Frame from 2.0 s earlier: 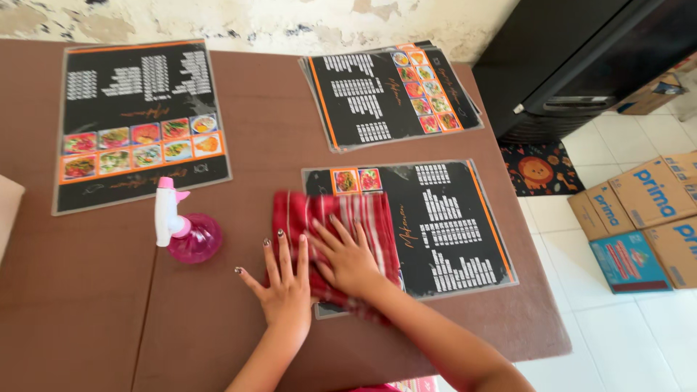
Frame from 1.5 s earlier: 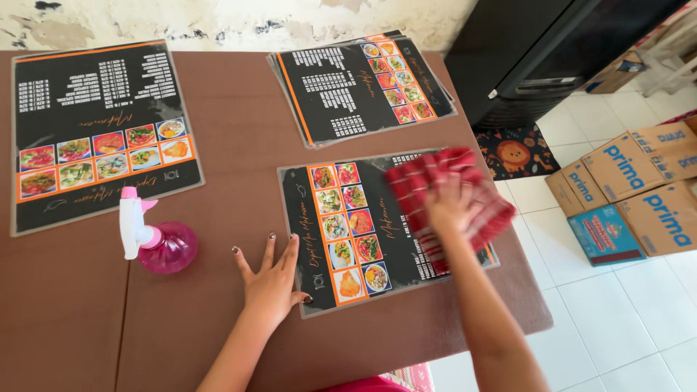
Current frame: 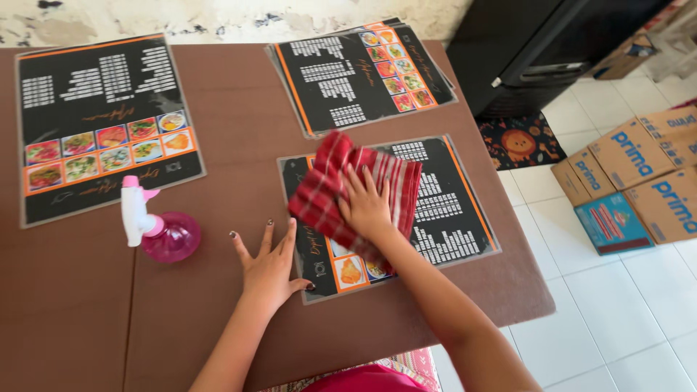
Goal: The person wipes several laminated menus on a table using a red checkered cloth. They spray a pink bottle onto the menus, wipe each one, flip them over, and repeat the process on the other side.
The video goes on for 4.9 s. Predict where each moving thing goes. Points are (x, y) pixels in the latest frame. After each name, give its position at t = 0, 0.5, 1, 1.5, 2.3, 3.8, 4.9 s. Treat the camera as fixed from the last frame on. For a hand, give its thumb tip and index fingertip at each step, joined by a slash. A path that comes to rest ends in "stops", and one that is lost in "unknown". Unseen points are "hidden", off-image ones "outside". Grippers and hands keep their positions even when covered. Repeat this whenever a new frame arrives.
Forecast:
red checkered cloth: (357, 196) (358, 240) (329, 200) (322, 217) (450, 239) (369, 238) (444, 198)
left hand: (309, 289)/(293, 217) (291, 178)/(298, 160) (296, 158)/(279, 138) (294, 158)/(280, 141) (303, 199)/(294, 149) (315, 264)/(280, 196) (314, 271)/(290, 213)
right hand: (340, 205)/(342, 175) (344, 251)/(338, 219) (305, 211)/(300, 181) (297, 226)/(293, 196) (435, 236)/(446, 213) (350, 243)/(341, 210) (429, 196)/(441, 170)

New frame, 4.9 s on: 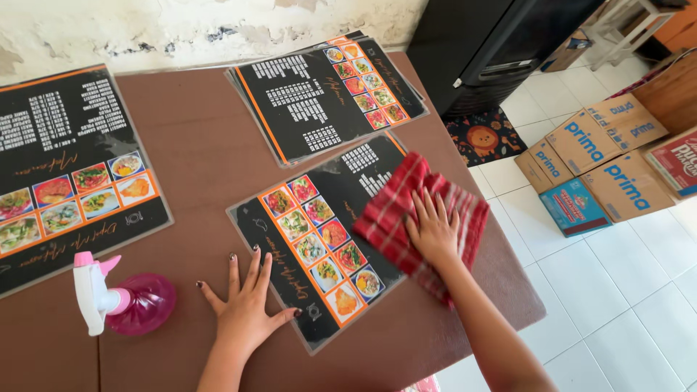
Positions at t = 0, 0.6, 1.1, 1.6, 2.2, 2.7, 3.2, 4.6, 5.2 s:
red checkered cloth: (423, 223) (308, 246) (361, 216) (450, 225) (296, 260) (302, 216) (340, 233) (304, 326) (441, 234)
left hand: (296, 318)/(265, 258) (291, 322)/(252, 248) (289, 322)/(249, 248) (287, 321)/(250, 247) (287, 324)/(248, 249) (289, 325)/(246, 254) (290, 328)/(249, 253) (252, 231)/(230, 192) (253, 242)/(233, 195)
right hand: (408, 223)/(417, 195) (299, 255)/(294, 232) (351, 223)/(352, 201) (432, 212)/(445, 189) (275, 279)/(259, 251) (296, 221)/(286, 197) (331, 251)/(327, 227) (285, 353)/(267, 318) (414, 232)/(422, 205)

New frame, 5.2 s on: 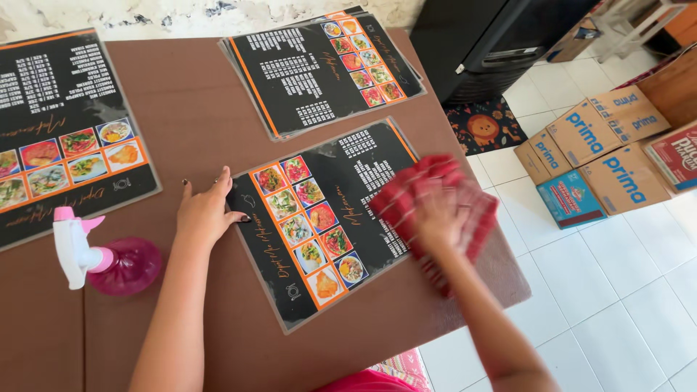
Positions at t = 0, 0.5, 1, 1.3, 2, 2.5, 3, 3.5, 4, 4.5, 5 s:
red checkered cloth: (436, 218) (334, 175) (456, 238) (454, 237) (475, 242) (505, 236) (453, 238) (454, 240) (454, 238) (437, 225) (317, 255)
black and orange laminated menu: (340, 216) (340, 216) (340, 216) (339, 220) (389, 164) (338, 227) (329, 226) stops
pink spray bottle: (113, 261) (113, 261) (113, 261) (113, 261) (113, 261) (113, 261) (115, 259) (246, 265) (192, 254) (159, 252) (159, 252)
left hand: (244, 218)/(225, 169) (230, 187)/(210, 167) (208, 180)/(206, 166) (222, 180)/(210, 181) (203, 214)/(218, 220) (253, 342)/(270, 329) (120, 233)/(85, 205) (284, 249)/(288, 247) (214, 225)/(218, 208) (224, 309)/(190, 292) (274, 334)/(239, 270)
right hand: (409, 214)/(418, 188) (321, 177)/(324, 152) (447, 224)/(458, 201) (445, 228)/(457, 205) (502, 227)/(495, 219) (530, 239)/(514, 228) (455, 224)/(459, 218) (456, 227)/(459, 221) (458, 226)/(461, 220) (463, 207)/(460, 202) (291, 258)/(283, 229)

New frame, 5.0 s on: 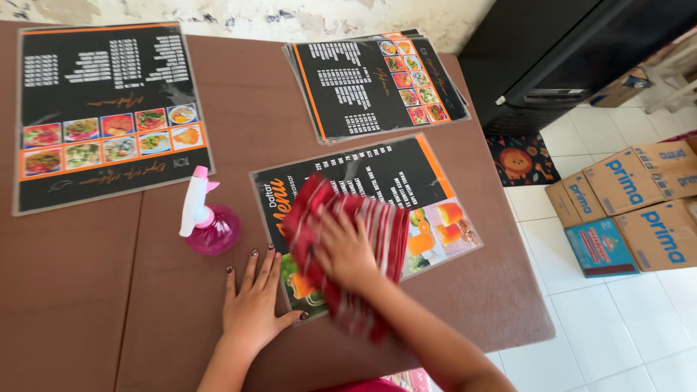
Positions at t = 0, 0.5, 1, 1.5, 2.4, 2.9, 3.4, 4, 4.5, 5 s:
red checkered cloth: (348, 250) (407, 197) (413, 243) (426, 194) (370, 275) (449, 191) (311, 199) (467, 207) (413, 247) (346, 273)
right hand: (324, 250)/(320, 221) (379, 185)/(379, 159) (384, 233)/(386, 202) (398, 181)/(411, 157) (348, 274)/(347, 241) (420, 176)/(425, 152) (281, 195)/(273, 167) (436, 186)/(445, 165) (388, 246)/(382, 217) (325, 278)/(309, 247)

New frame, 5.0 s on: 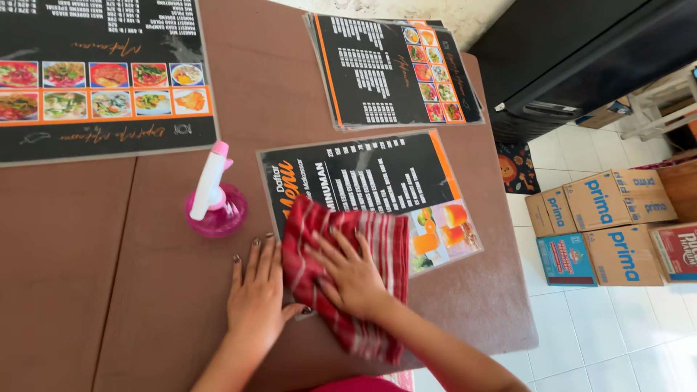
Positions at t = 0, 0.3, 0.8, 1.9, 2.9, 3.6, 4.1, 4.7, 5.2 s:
red checkered cloth: (346, 272) (315, 208) (352, 278) (346, 309) (362, 290) (344, 248) (458, 198) (522, 281) (522, 281)
left hand: (301, 311)/(278, 243) (301, 312)/(266, 242) (299, 310)/(261, 243) (308, 198)/(294, 157) (310, 189)/(290, 159) (296, 283)/(303, 214) (297, 290)/(292, 219) (281, 271)/(268, 245) (253, 281)/(264, 283)
right hand: (324, 275)/(311, 241) (292, 209)/(281, 177) (334, 268)/(325, 235) (291, 307)/(277, 274) (320, 288)/(315, 257) (296, 253)/(288, 217) (417, 180)/(431, 159) (451, 262)/(467, 239) (336, 316)/(338, 272)

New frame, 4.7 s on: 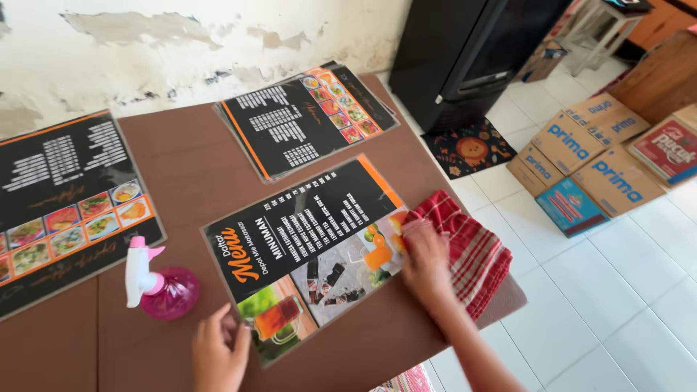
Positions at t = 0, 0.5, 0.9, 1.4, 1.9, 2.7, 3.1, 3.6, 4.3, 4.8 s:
red checkered cloth: (463, 250) (463, 250) (463, 250) (463, 250) (463, 250) (463, 250) (463, 250) (433, 262) (380, 249) (376, 254)
black and orange laminated menu: (314, 250) (313, 250) (312, 251) (457, 93) (352, 208) (323, 69) (310, 115) (306, 122) stops
pink spray bottle: (162, 287) (162, 287) (162, 287) (162, 287) (162, 287) (162, 287) (162, 287) (162, 287) (146, 280) outside
left hand: (247, 326)/(228, 306) (225, 345)/(243, 343) (211, 335)/(238, 336) (260, 270)/(256, 248) (287, 244)/(288, 251) (265, 229)/(280, 224) (267, 228)/(281, 221) (274, 244)/(283, 238) (173, 289)/(121, 269) (28, 327)/outside
right hand: (402, 257)/(405, 230) (299, 349)/(287, 307) (302, 328)/(284, 301) (503, 180)/(529, 150) (406, 230)/(397, 221) (360, 124)/(363, 112) (340, 138)/(342, 144) (408, 215)/(421, 191) (354, 222)/(362, 196) (354, 225)/(362, 198)

